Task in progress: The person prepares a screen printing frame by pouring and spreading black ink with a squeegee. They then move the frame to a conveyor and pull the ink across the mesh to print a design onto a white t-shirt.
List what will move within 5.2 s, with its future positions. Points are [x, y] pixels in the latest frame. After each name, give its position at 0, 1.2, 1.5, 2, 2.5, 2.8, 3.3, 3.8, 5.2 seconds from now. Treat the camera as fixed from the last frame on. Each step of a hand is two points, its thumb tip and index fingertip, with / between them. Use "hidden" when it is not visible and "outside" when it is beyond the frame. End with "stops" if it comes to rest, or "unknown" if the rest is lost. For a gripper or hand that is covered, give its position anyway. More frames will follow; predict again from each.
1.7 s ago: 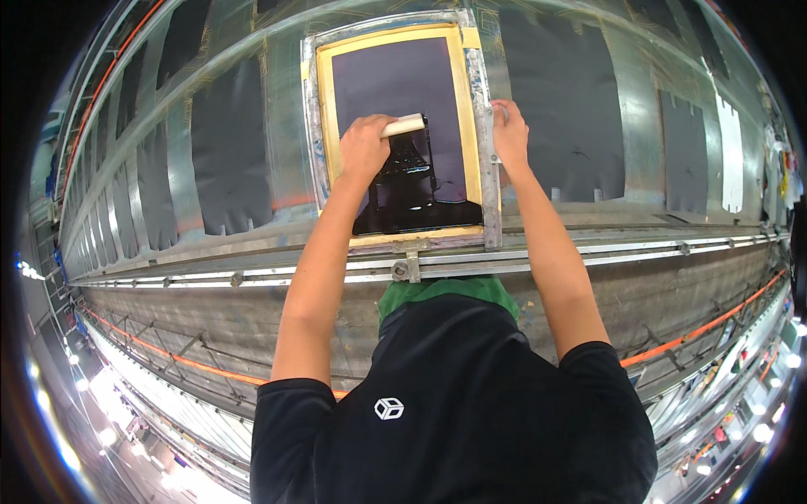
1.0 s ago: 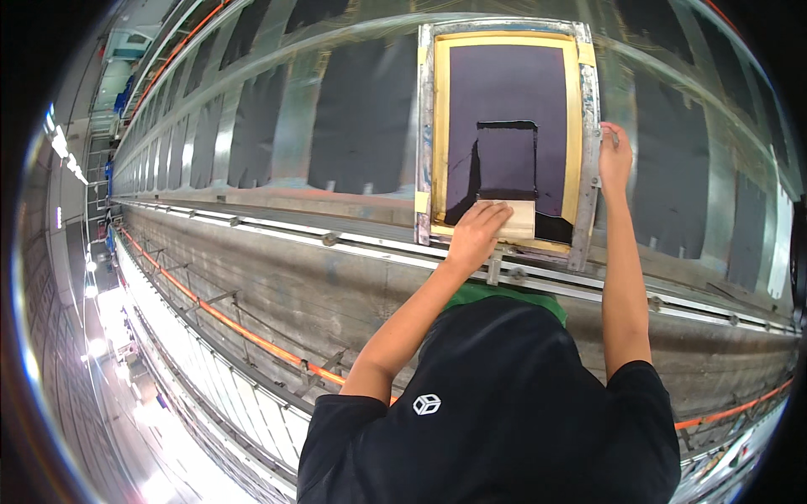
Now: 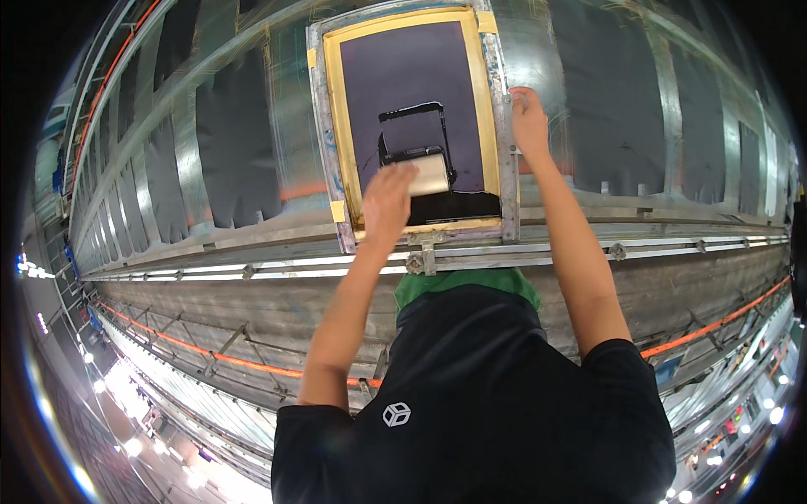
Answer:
screen printing frame with yellow tape: [412, 123] [413, 113] [380, 114] [246, 158] [257, 158] [255, 156] [256, 157] [259, 154] [184, 192]
wooden squeegee: [419, 175] [425, 185] [395, 206] [260, 225] [254, 219] [242, 169] [242, 168] [255, 223] [171, 202]
left hand: [402, 190]/[416, 171] [410, 198]/[424, 178] [382, 223]/[388, 201] [258, 238]/[256, 220] [248, 226]/[250, 214] [236, 181]/[238, 167] [237, 182]/[238, 169] [252, 233]/[251, 218] [169, 210]/[168, 200]
right hand: [515, 97]/[513, 94] [514, 89]/[512, 87] [485, 73]/[483, 70] [306, 120]/[309, 118] [313, 120]/[318, 118] [310, 121]/[316, 116] [311, 120]/[318, 116] [312, 110]/[316, 106] [204, 167]/[208, 163]

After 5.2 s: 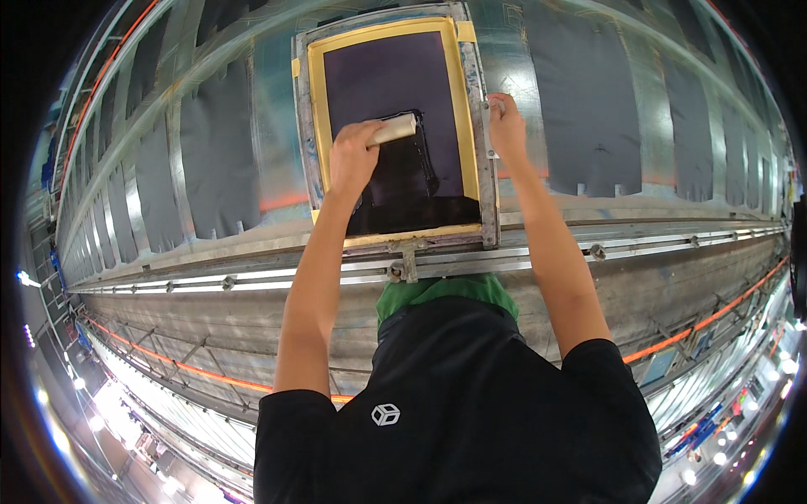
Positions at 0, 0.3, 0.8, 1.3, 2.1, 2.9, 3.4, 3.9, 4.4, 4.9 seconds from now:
screen printing frame with yellow tape: [395, 129] [395, 127] [395, 126] [375, 126] [233, 170] [235, 167] [237, 168] [217, 171] [171, 197] [177, 196]
wooden squeegee: [387, 132] [399, 183] [393, 141] [380, 213] [233, 246] [231, 217] [227, 187] [213, 239] [174, 252] [166, 222]
left hand: [371, 146]/[383, 128] [383, 192]/[398, 173] [377, 153]/[390, 136] [367, 225]/[376, 205] [231, 256]/[230, 240] [227, 223]/[229, 209] [221, 198]/[225, 185] [211, 247]/[208, 233] [174, 259]/[171, 247] [164, 230]/[163, 220]
right hand: [493, 102]/[491, 100] [496, 104]/[493, 101] [494, 102]/[491, 99] [480, 81]/[477, 80] [285, 130]/[290, 128] [288, 132]/[293, 128] [290, 131]/[296, 128] [250, 126]/[259, 123] [193, 168]/[199, 165] [199, 168]/[205, 165]

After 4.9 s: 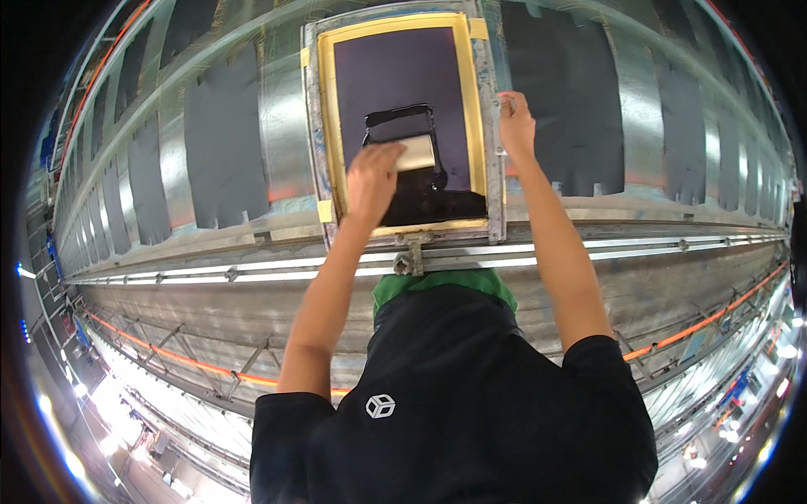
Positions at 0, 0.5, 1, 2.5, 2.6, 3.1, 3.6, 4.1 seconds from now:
screen printing frame with yellow tape: [402, 123] [404, 121] [403, 121] [245, 159] [244, 158] [244, 159] [245, 160] [188, 175]
wooden squeegee: [405, 155] [404, 183] [407, 165] [230, 186] [227, 168] [228, 186] [237, 217] [188, 239]
left hand: [388, 168]/[402, 151] [394, 189]/[407, 172] [394, 173]/[407, 158] [223, 194]/[227, 182] [220, 178]/[225, 166] [222, 196]/[226, 184] [232, 224]/[235, 212] [191, 252]/[184, 236]
right hand: [502, 98]/[502, 97] [505, 98]/[502, 97] [502, 96]/[499, 95] [303, 120]/[307, 116] [302, 122]/[306, 117] [302, 122]/[307, 118] [302, 119]/[307, 116] [217, 137]/[224, 133]

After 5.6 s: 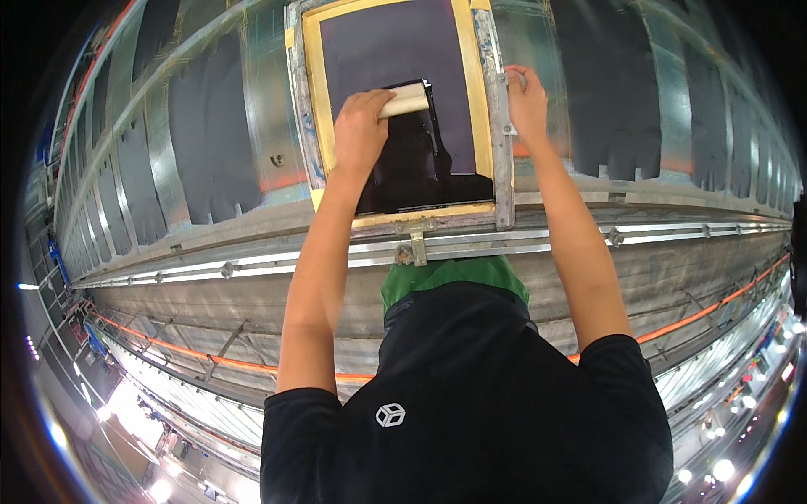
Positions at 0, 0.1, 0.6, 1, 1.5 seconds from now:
screen printing frame with yellow tape: [400, 101] [400, 100] [401, 97] [401, 97] [250, 134]
wooden squeegee: [396, 102] [402, 126] [400, 100] [409, 182] [256, 210]
left hand: [380, 118]/[392, 96] [385, 139]/[397, 119] [382, 113]/[396, 93] [397, 198]/[410, 172] [255, 225]/[252, 203]
right hand: [511, 72]/[508, 71] [512, 73]/[510, 71] [510, 69]/[509, 67] [515, 61]/[511, 59] [324, 84]/[329, 82]

